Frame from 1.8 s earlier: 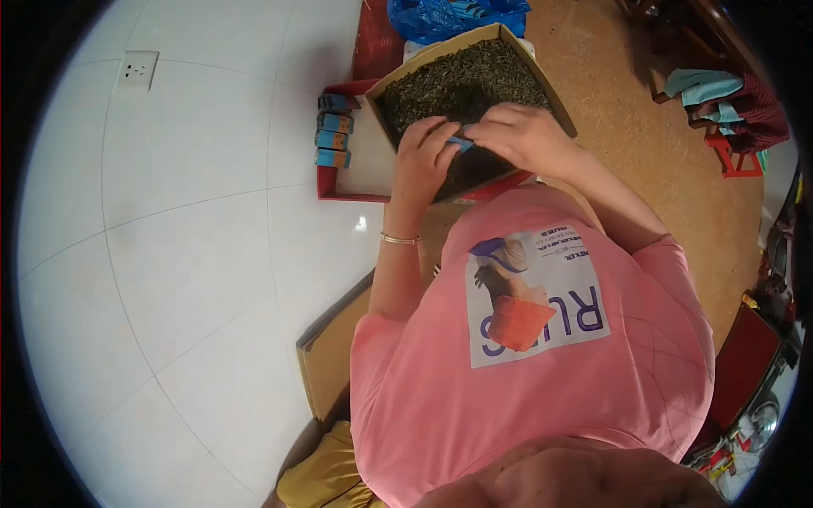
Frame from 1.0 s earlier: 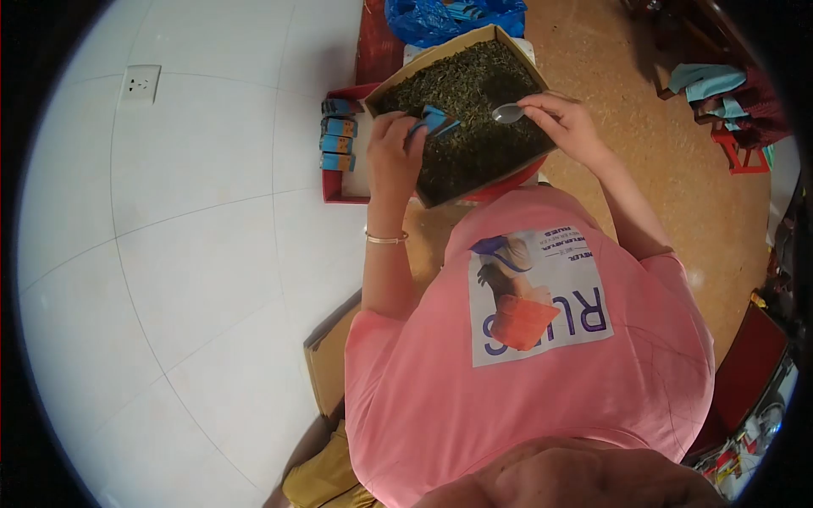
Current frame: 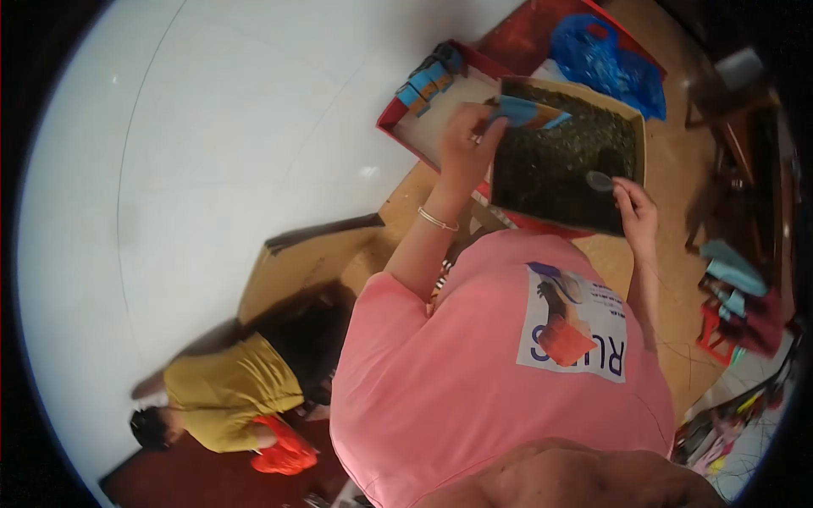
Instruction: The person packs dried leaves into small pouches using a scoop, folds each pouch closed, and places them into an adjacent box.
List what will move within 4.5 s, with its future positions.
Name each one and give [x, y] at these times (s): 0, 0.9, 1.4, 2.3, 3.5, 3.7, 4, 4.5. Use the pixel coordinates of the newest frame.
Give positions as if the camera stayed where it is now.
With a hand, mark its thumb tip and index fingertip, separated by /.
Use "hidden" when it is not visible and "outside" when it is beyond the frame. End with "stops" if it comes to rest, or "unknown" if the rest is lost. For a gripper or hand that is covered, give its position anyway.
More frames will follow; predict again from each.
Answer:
blue and gold pouch: [530, 114] [408, 108] stops
stack of flat blue and gold pouches: hidden hidden hidden [637, 70] [602, 82] [607, 76] [625, 68] [661, 124]
blue plastic bag: [607, 63] [607, 63] [607, 63] [610, 69] [600, 82] [605, 80] [613, 74] [614, 78]
left hand: [505, 125]/[499, 120] [395, 111]/[393, 109] [395, 124]/[387, 111] [576, 38]/[568, 23] [607, 76]/[598, 69] [607, 75]/[598, 69] [607, 68]/[595, 41] [498, 114]/[493, 107]
right hand: [616, 190]/[613, 181] [622, 193]/[620, 187] [608, 183]/[609, 171] [667, 102]/[663, 96] [606, 85]/[608, 83] [621, 83]/[617, 81] [643, 78]/[635, 73] [666, 140]/[662, 131]

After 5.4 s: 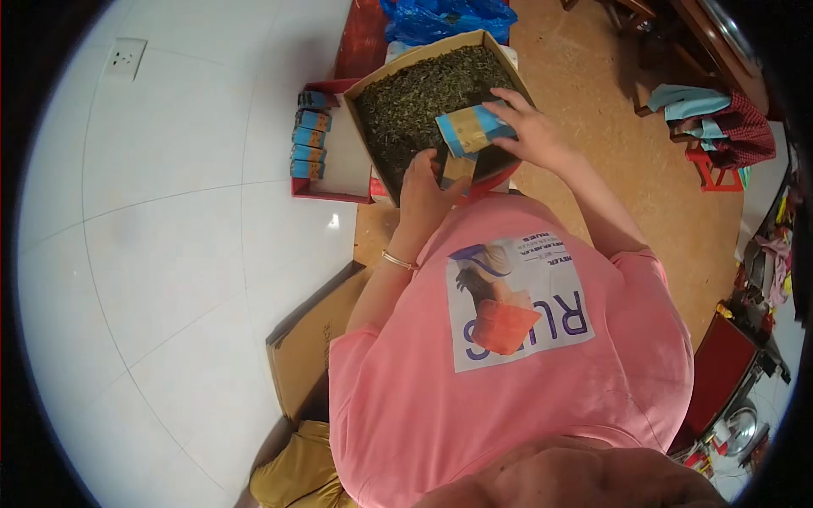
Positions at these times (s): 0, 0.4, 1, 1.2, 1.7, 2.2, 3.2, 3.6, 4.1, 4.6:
clear plastic scoop: hidden hidden [535, 102] [484, 108] [460, 121] [436, 142] [468, 89] [454, 103] [451, 86] [466, 105]
blue and gold pouch: [459, 169] [428, 170] [423, 142] [429, 143] [443, 145] [436, 148] [417, 140] [424, 131] [419, 132] [417, 135]
stack of flat blue and gold pouches: [474, 128] [493, 134] [475, 152] stops
left hand: [459, 179]/[437, 154] [403, 179]/[398, 173] [389, 153]/[396, 149] [395, 152]/[402, 149] [440, 165]/[411, 131] [450, 161]/[412, 127] [434, 151]/[402, 124] [442, 144]/[409, 115] [437, 144]/[402, 116] [434, 146]/[400, 120]
right hand: [501, 141]/[487, 105] [504, 140]/[497, 112] [539, 79]/[520, 90] [521, 99]/[506, 97] [475, 103]/[469, 116] [456, 121]/[449, 129] [486, 75]/[478, 79] [475, 86]/[464, 92] [470, 100]/[463, 86] [469, 94]/[468, 96]

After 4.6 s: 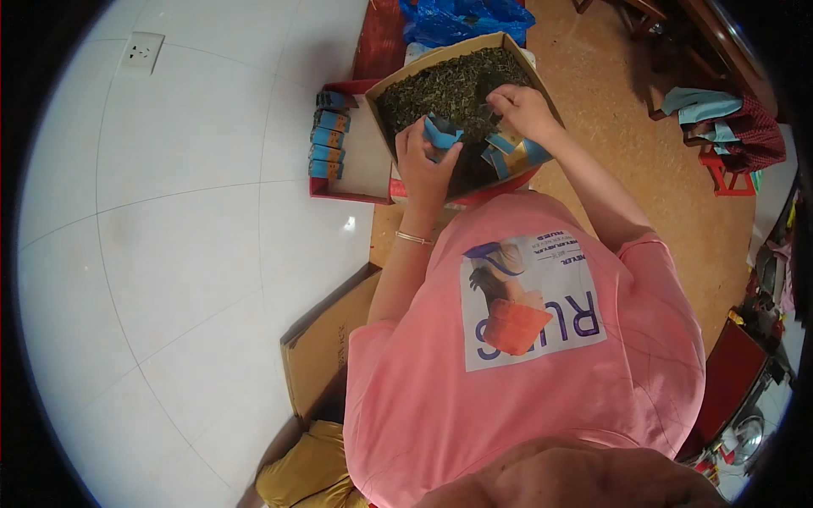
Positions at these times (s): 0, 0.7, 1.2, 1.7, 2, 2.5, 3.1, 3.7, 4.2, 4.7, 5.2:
clear plastic scoop: [489, 107] [464, 108] [480, 90] [485, 107] [480, 99] [455, 112] [481, 124] [499, 108] [508, 114] [508, 105] [532, 98]
blue and gold pouch: [442, 135] [445, 133] [442, 134] [443, 138] [444, 136] [442, 140] [427, 163] [306, 171] [322, 187] stops
left hand: [459, 146]/[425, 119] [460, 147]/[430, 115] [458, 150]/[425, 120] [459, 155]/[426, 124] [461, 153]/[428, 122] [460, 151]/[420, 115] [425, 166]/[415, 151] [288, 188]/[286, 188] [313, 190]/[313, 190] [324, 195]/[315, 199] [425, 155]/[414, 146]
right hand: [493, 95]/[491, 97] [483, 99]/[477, 98] [496, 96]/[491, 84] [498, 95]/[492, 99] [504, 83]/[492, 87] [479, 125]/[470, 110] [504, 122]/[496, 112] [523, 106]/[515, 98] [522, 116]/[518, 109] [525, 109]/[522, 102] [555, 103]/[550, 93]

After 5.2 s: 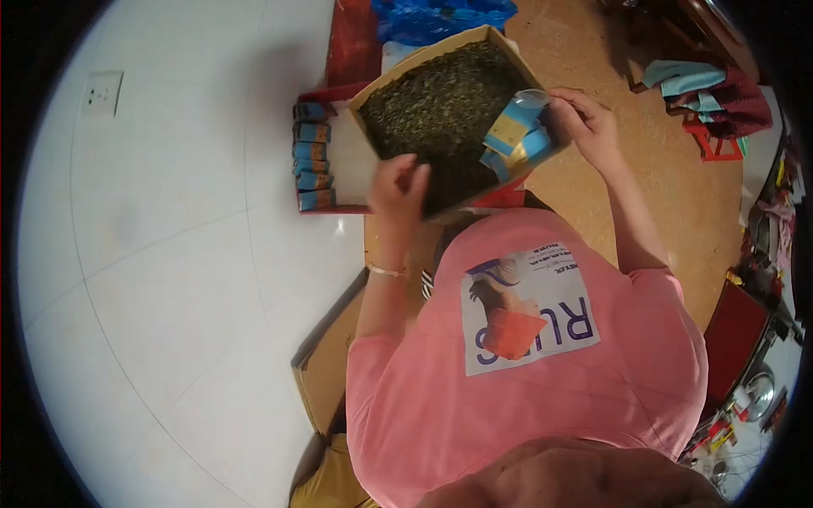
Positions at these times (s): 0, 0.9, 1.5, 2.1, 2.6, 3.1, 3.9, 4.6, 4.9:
clear plastic scoop: [532, 99] [614, 129] [590, 109] [491, 105] [492, 91] [464, 113] [487, 102] [489, 94] [479, 127]
blue and gold pouch: [511, 130] [536, 115] [466, 126] [444, 153] [446, 138] [447, 135] [452, 138] [442, 142] [445, 140]
left hand: [424, 169]/[412, 160] [534, 142]/[513, 119] [480, 148]/[447, 114] [458, 166]/[421, 144] [459, 161]/[427, 134] [461, 155]/[430, 127] [463, 161]/[431, 130] stops
right hand: [558, 104]/[551, 93] [630, 140]/[625, 131] [610, 118]/[603, 108] [496, 105]/[492, 100] [509, 74]/[497, 78] [491, 126]/[480, 113] [514, 79]/[503, 85] [507, 92]/[500, 81] [486, 116]/[481, 121]

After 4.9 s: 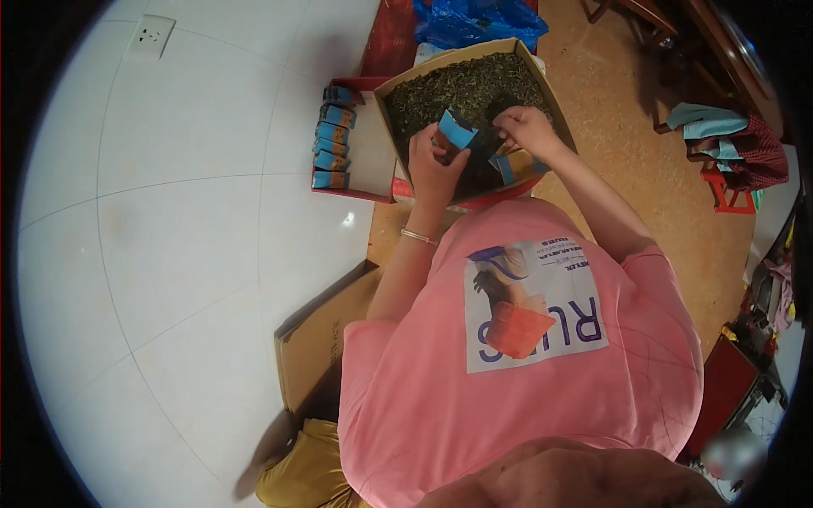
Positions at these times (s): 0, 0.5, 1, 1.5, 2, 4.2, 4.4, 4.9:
clear plastic scoop: [492, 130] [491, 107] [481, 101] [492, 119] [468, 124] [499, 123] stops
blue and gold pouch: [455, 133] [461, 131] [456, 133] [456, 136] [457, 136] [332, 177] stops
left hand: [465, 153]/[440, 127] [469, 154]/[443, 124] [467, 154]/[441, 125] [466, 157]/[441, 128] [469, 157]/[441, 127] [406, 278]/[412, 278] unknown
right hand: [499, 120]/[494, 124] [512, 89]/[502, 93] [502, 116]/[492, 103] [508, 104]/[502, 110] [493, 134]/[482, 121] [583, 290]/[583, 284] [555, 262]/[555, 256] [570, 275]/[569, 267]

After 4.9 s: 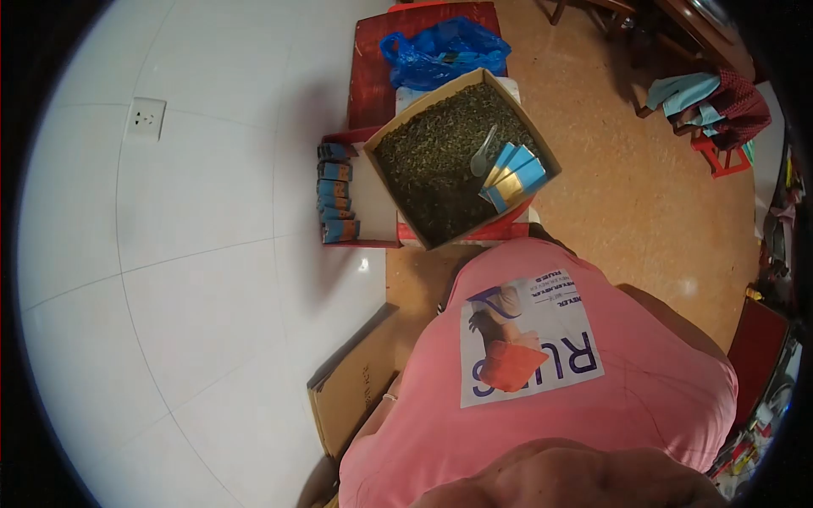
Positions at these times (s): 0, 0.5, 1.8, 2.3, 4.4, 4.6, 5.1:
right hand: [579, 283]/[576, 275] [584, 286]/[580, 278] [603, 289]/[604, 283] [604, 287]/[605, 281] [585, 241]/[584, 242] [553, 244]/[555, 249] [574, 233]/[576, 231]

